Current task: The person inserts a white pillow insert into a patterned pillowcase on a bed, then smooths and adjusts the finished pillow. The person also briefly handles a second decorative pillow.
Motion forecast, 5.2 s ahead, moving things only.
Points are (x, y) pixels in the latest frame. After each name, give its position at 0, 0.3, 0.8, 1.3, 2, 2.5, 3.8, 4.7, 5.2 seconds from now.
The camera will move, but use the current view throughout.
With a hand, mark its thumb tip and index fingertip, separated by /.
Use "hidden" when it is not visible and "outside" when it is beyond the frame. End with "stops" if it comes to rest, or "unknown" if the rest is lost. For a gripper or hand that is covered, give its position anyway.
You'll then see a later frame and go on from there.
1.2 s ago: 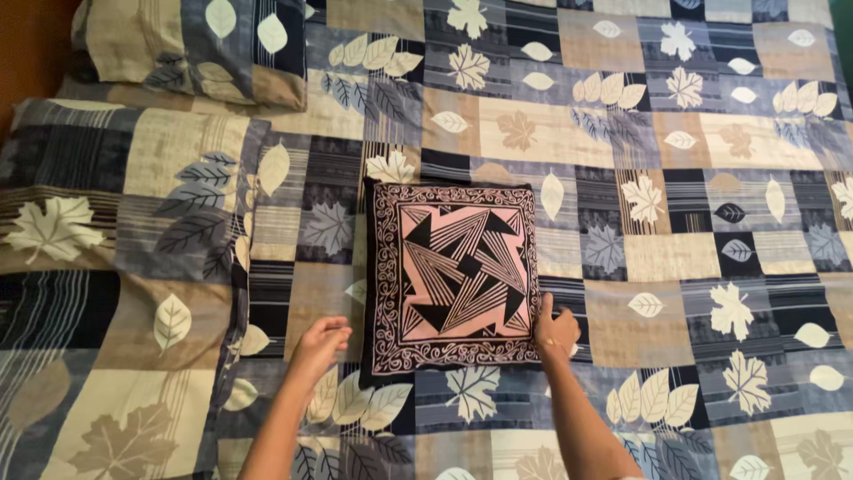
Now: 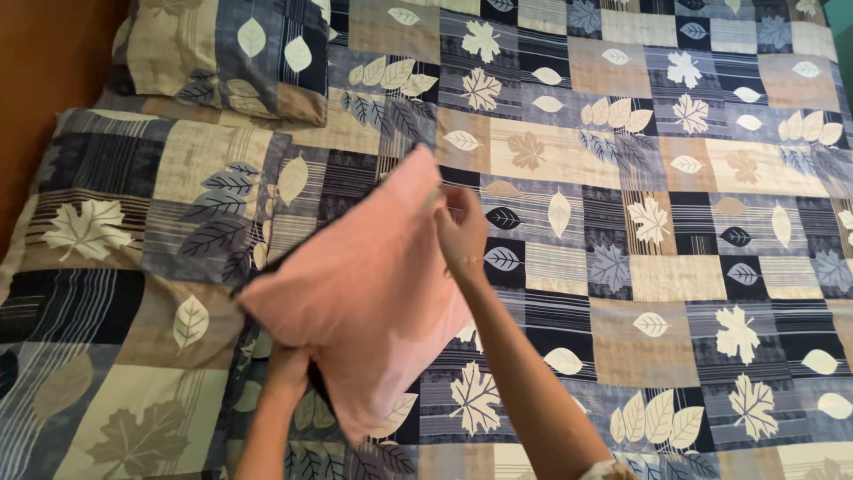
pink and black patterned cushion: (367, 291) (361, 286) (347, 287) (360, 274) (395, 268) (341, 275) (303, 108) (306, 162) (306, 162)
left hand: (320, 336)/(314, 311) (243, 299)/(234, 273) (176, 286)/(191, 279) (312, 373)/(321, 371) (350, 376)/(355, 377) (258, 312)/(288, 291) (273, 211)/(243, 187) (372, 436)/(375, 385) (369, 470)/(373, 465)
right hand: (442, 209)/(443, 196) (456, 183)/(451, 178) (476, 185)/(450, 202) (484, 269)/(473, 273) (428, 293)/(423, 284) (381, 346)/(369, 332) (354, 171)/(384, 141) (455, 393)/(457, 336) (466, 435)/(463, 426)

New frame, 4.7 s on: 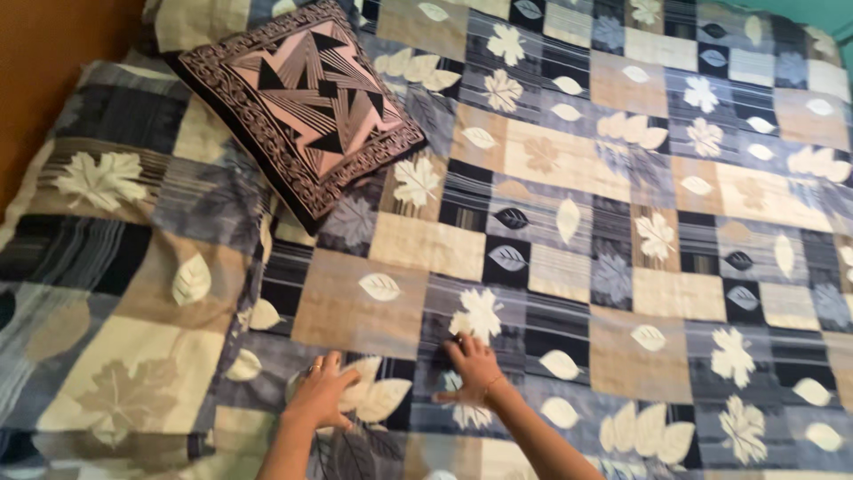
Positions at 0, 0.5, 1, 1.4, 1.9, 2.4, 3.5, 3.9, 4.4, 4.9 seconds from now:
left hand: (347, 430)/(356, 379) (339, 467)/(345, 462) outside outside outside outside/(734, 473) outside outside outside outside
right hand: (438, 399)/(447, 341) (445, 445)/(443, 435) outside/(510, 460) outside/(646, 478) (702, 473)/(712, 450) (836, 449)/outside (824, 389)/(809, 381) (797, 348)/(792, 348) (800, 345)/(802, 332) outside

